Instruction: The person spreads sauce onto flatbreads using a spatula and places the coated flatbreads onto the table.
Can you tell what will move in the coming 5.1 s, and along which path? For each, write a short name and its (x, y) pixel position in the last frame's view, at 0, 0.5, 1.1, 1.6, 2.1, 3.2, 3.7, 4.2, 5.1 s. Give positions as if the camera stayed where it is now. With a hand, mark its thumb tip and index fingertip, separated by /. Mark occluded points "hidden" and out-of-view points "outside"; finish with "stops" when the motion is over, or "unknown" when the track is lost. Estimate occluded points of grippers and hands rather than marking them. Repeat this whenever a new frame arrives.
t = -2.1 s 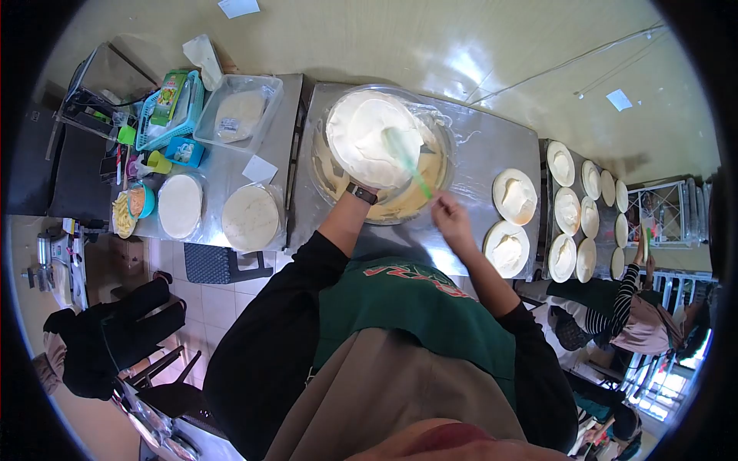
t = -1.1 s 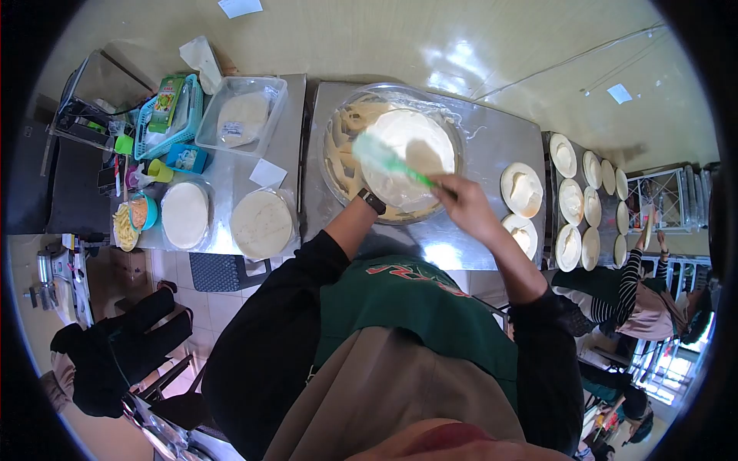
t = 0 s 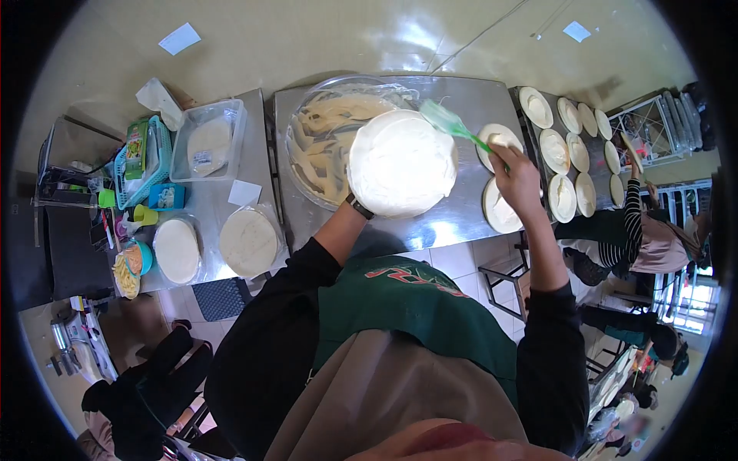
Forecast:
green spatula: (464, 133) (509, 176) (488, 221) (518, 176) (511, 224) (571, 199) (563, 177) (537, 199) (549, 211)
right hand: (492, 160)/(491, 148) (527, 209)/(521, 204) (514, 244)/(508, 237) (523, 213)/(518, 205) (541, 235)/(538, 226) (593, 220)/(594, 208) (578, 196)/(576, 194) (553, 217)/(548, 219) (560, 232)/(554, 232)

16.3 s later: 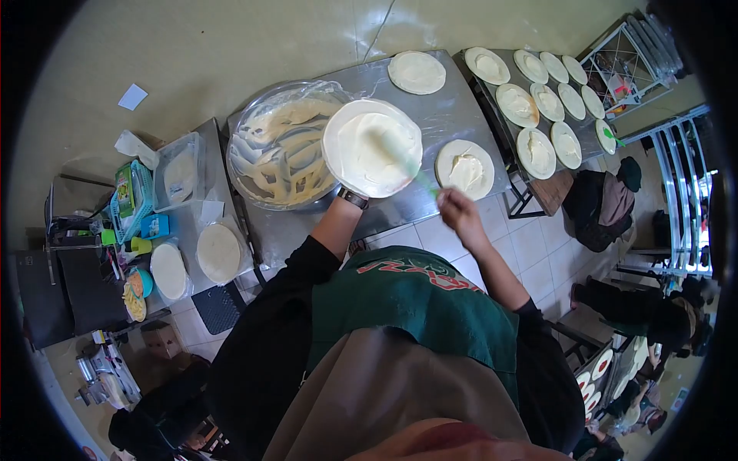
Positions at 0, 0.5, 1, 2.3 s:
green spatula: (413, 171) (388, 161) (401, 120) (397, 203)
right hand: (437, 203)/(432, 200) (422, 184)/(419, 176) (440, 134)/(440, 129) (434, 216)/(430, 212)

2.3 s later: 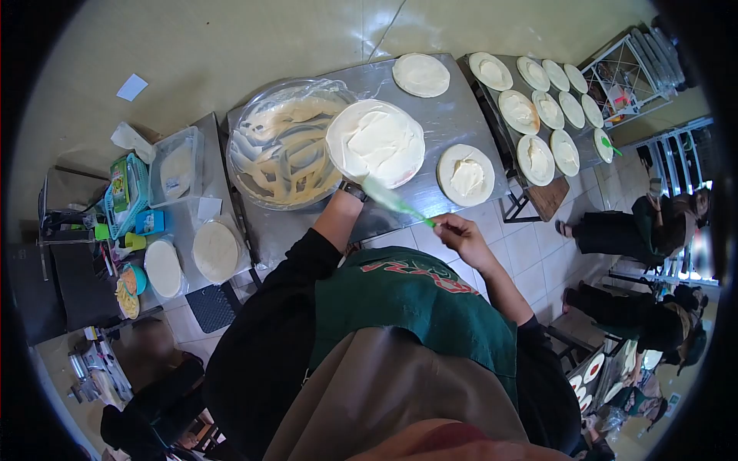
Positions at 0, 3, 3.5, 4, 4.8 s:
green spatula: (404, 207) (416, 176) (461, 129) (400, 114) (501, 132)
round flatbread with white sauce: (375, 145) hidden hidden hidden (411, 164)
right hand: (440, 222)/(436, 217) (458, 200)/(452, 183) (500, 161)/(497, 144) (444, 136)/(436, 119) (531, 159)/(522, 160)

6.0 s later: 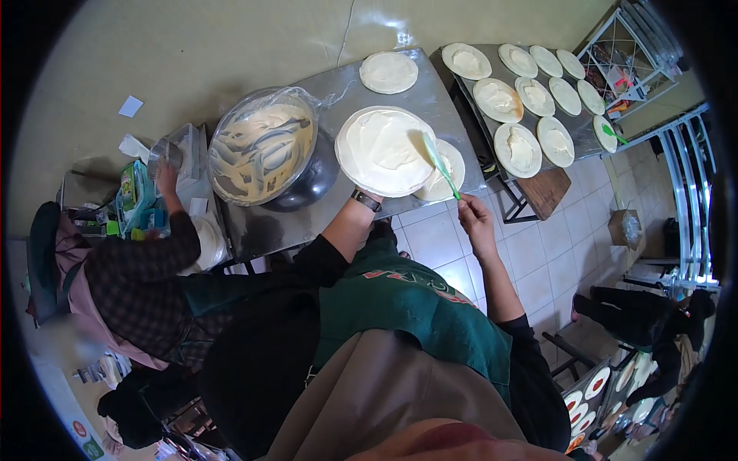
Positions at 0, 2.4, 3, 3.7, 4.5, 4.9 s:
green spatula: (443, 169) (425, 133) (475, 169) (460, 175) (454, 187) (424, 176)
round flatbread with white sauce: (385, 151) (399, 113) stops
round flatbread with white sauce: (441, 171) (441, 171) (441, 171) (438, 167) (419, 159) (418, 178)
left hand: (329, 153)/(353, 144) (376, 101)/(398, 99) (388, 154)/(390, 167) (427, 145)/(443, 148) (411, 137)/(432, 137) (400, 156)/(423, 155)
right hand: (459, 206)/(453, 201) (446, 159)/(441, 158) (481, 189)/(475, 188) (471, 199)/(470, 203) (480, 201)/(481, 194) (457, 195)/(457, 187)

